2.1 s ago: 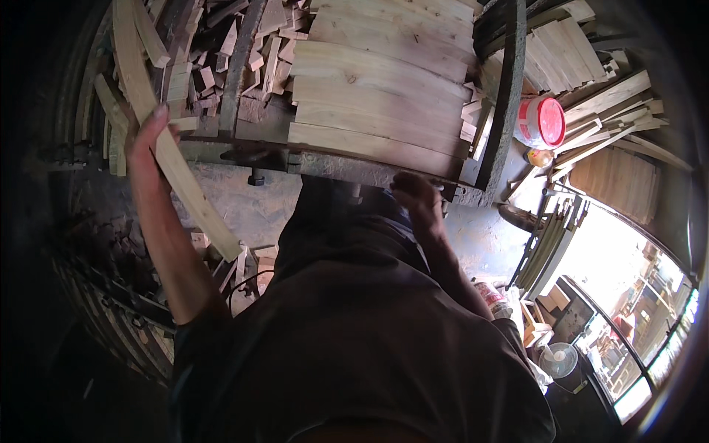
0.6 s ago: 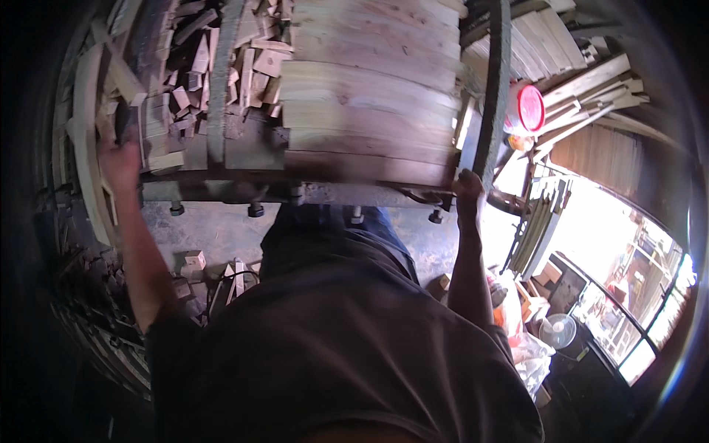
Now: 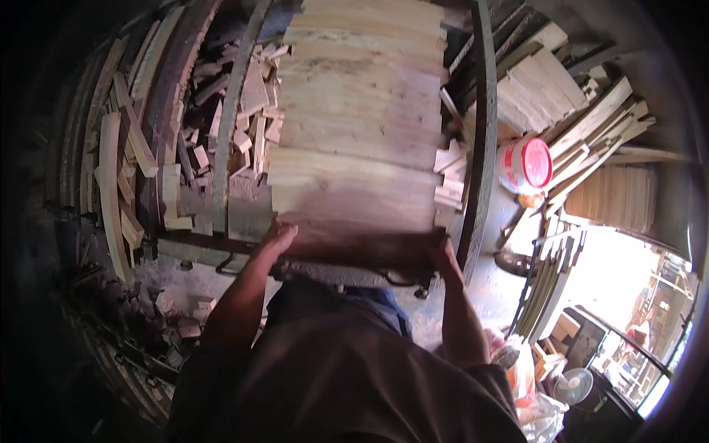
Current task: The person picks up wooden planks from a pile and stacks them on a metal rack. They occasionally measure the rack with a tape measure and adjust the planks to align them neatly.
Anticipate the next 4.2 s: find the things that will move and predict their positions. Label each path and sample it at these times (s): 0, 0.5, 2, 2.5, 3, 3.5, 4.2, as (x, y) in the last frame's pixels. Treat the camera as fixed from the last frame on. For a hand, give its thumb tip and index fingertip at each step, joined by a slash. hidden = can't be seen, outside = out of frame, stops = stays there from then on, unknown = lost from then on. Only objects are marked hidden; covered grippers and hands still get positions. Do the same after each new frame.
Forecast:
wide pale wooden plank: (110, 194) (110, 194) (110, 194) (110, 194) (112, 164) (149, 219) (360, 241)
pinkish wooden plank with green end: (361, 244) (362, 251) (359, 213) stops
left hand: (296, 228)/(279, 221) (292, 228)/(280, 231) (287, 200)/(282, 197) (156, 196)/(122, 194) (126, 212)/(111, 202) (138, 264)/(155, 228) (340, 259)/(365, 230)
right hand: (429, 245)/(438, 236) (421, 249)/(436, 239) (432, 229)/(433, 225) (434, 262)/(434, 254) (438, 258)/(435, 248) (432, 249)/(437, 240) (459, 239)/(460, 228)

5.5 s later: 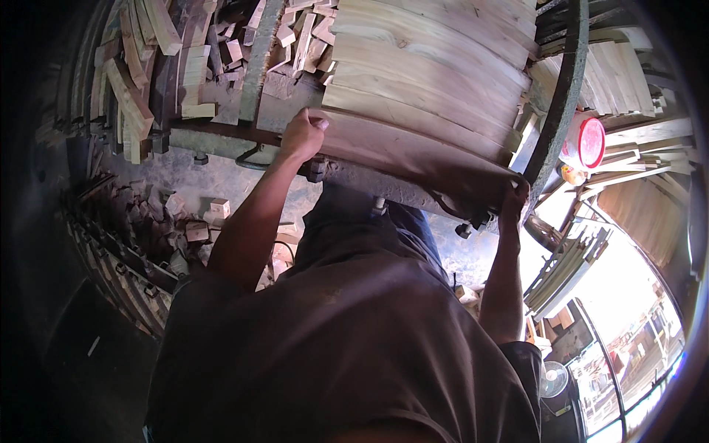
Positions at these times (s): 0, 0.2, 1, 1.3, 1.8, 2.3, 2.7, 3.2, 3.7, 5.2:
wide pale wooden plank: (415, 162) (411, 159) (414, 158) (416, 161) (415, 158) (415, 159) (416, 150) (415, 143) (422, 146) (124, 135)
left hand: (325, 121)/(314, 117) (324, 123)/(313, 119) (320, 103)/(317, 108) (317, 105)/(314, 108) (314, 106)/(310, 110) (326, 106)/(319, 111) (340, 102)/(337, 106) (343, 99)/(333, 106) (342, 99)/(338, 101) (136, 122)/(127, 124)
right hand: (509, 182)/(514, 177) (508, 185)/(511, 181) (506, 160)/(506, 169) (505, 156)/(507, 166) (508, 156)/(506, 155) (511, 172)/(502, 178) (510, 176)/(503, 170) (517, 163)/(506, 162) (515, 163)/(501, 160) (332, 220)/(338, 200)

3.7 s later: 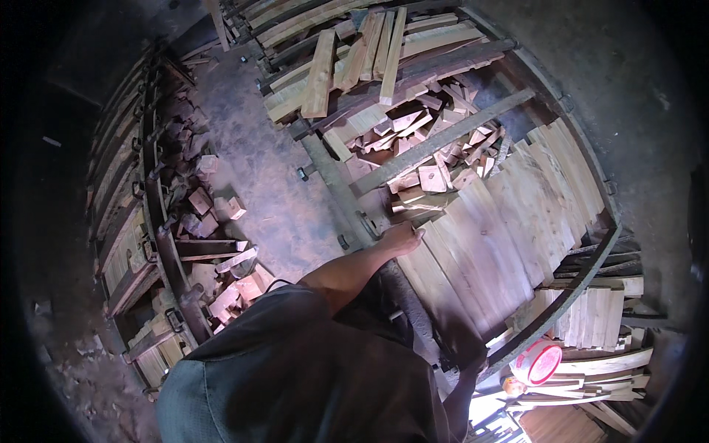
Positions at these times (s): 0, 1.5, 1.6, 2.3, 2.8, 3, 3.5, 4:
wide pale wooden plank: (440, 299) (280, 92) (278, 90) stops
left hand: (423, 234)/(416, 233) (293, 96)/(283, 88) (294, 97)/(284, 87) (299, 87)/(320, 82) (304, 87)/(320, 90) (322, 90)/(305, 79) (348, 84)/(350, 83) (328, 99)/(342, 91)
right hand: (486, 347)/(476, 340) (370, 302)/(381, 293) (367, 306)/(378, 297) (384, 332)/(392, 326) (408, 320)/(417, 315) (401, 327)/(411, 322) (428, 346)/(437, 338) (420, 322)/(429, 310)

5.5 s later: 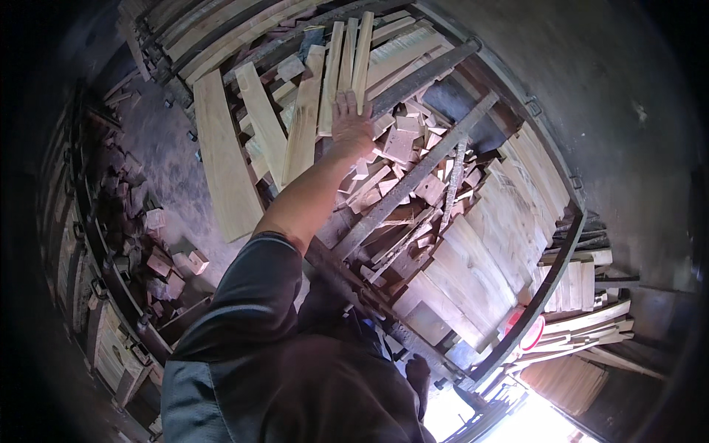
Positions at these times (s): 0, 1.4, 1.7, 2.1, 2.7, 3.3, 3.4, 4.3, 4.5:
narrow wooden strip: (361, 66) (447, 318) (438, 324) (428, 319) (435, 325) (427, 319) stops
left hand: (373, 129)/(365, 94) (399, 276)/(394, 280) (396, 267)/(389, 271) (393, 263)/(386, 262) (396, 279)/(388, 273) (384, 269)/(379, 250) (383, 268)/(384, 250) (394, 274)/(393, 268) (390, 272)/(390, 264)
right hand: (407, 365)/(412, 357) (459, 323)/(458, 316) (449, 327)/(445, 324) (434, 317)/(429, 315) (448, 321)/(439, 322) (442, 316)/(434, 314) (442, 316)/(434, 315) (474, 338)/(478, 338) (471, 337)/(480, 339)

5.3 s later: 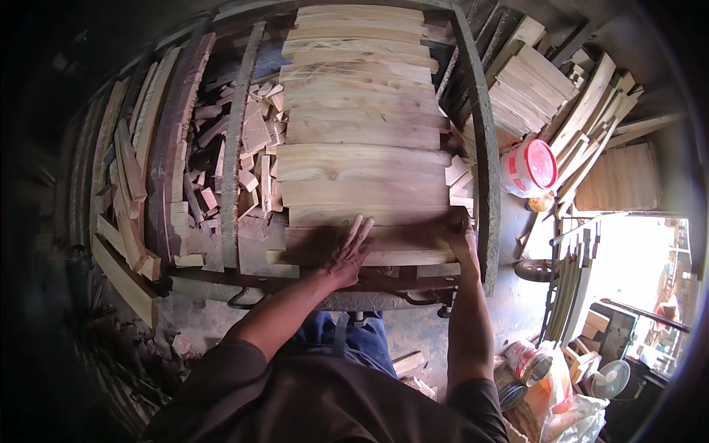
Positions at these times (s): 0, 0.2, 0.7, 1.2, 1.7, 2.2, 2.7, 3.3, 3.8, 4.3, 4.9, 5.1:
long pale wooden slat: (363, 152) (363, 152) (363, 152) (363, 152) (363, 152) (363, 152) (363, 152) (336, 140) (173, 204) (103, 196) (113, 215) (113, 215)
left hand: (358, 267)/(376, 241) (360, 263)/(377, 237) (366, 265)/(382, 230) (366, 265)/(383, 234) (311, 253)/(307, 217) (371, 256)/(382, 227) (288, 188)/(279, 189) (257, 135)/(257, 133) (185, 196)/(173, 193) (117, 223)/(114, 221) (211, 222)/(198, 204) (283, 262)/(275, 247)
right hand: (442, 233)/(458, 211) (441, 229)/(456, 205) (440, 224)/(456, 202) (445, 227)/(458, 207) (457, 251)/(466, 237) (450, 268)/(459, 265) (451, 215)/(472, 203) (455, 149)/(461, 143) (273, 276)/(270, 256) (347, 268)/(349, 251) (461, 268)/(469, 247) (464, 263)/(466, 241)

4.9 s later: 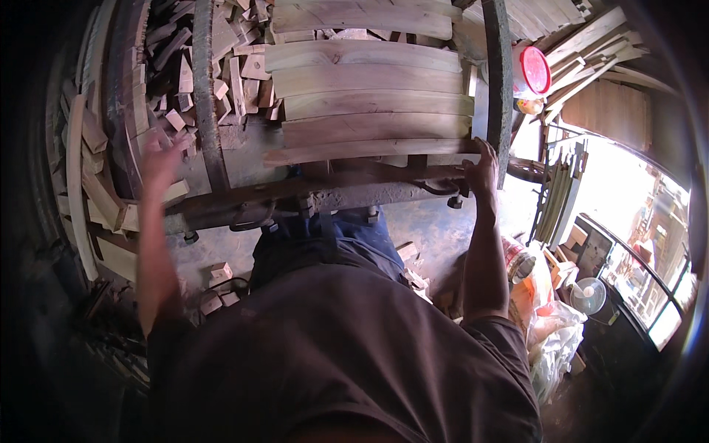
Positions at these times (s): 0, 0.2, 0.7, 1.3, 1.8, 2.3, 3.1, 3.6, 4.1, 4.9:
narrow wooden strip: (373, 148) (373, 149) (339, 130) (40, 190) (74, 245) stops
pinkish wooden plank with green end: (377, 127) (377, 127) (377, 127) (377, 127) (378, 126) (379, 111) stops
left hand: (188, 140)/(167, 125) (277, 166)/(264, 152) (265, 177)/(259, 150) (75, 232)/(73, 237) (168, 167)/(143, 158) (317, 139)/(291, 136) (311, 132)/(294, 133) (327, 141)/(286, 130) (321, 145)/(296, 141) (309, 138)/(300, 134)
right hand: (471, 162)/(478, 142) (470, 156)/(472, 135) (483, 111)/(496, 79) (445, 171)/(449, 154) (396, 127)/(384, 125) (417, 136)/(422, 136) (407, 133)/(412, 130) (409, 133)/(421, 128) (411, 134)/(420, 132) (408, 144)/(402, 145)

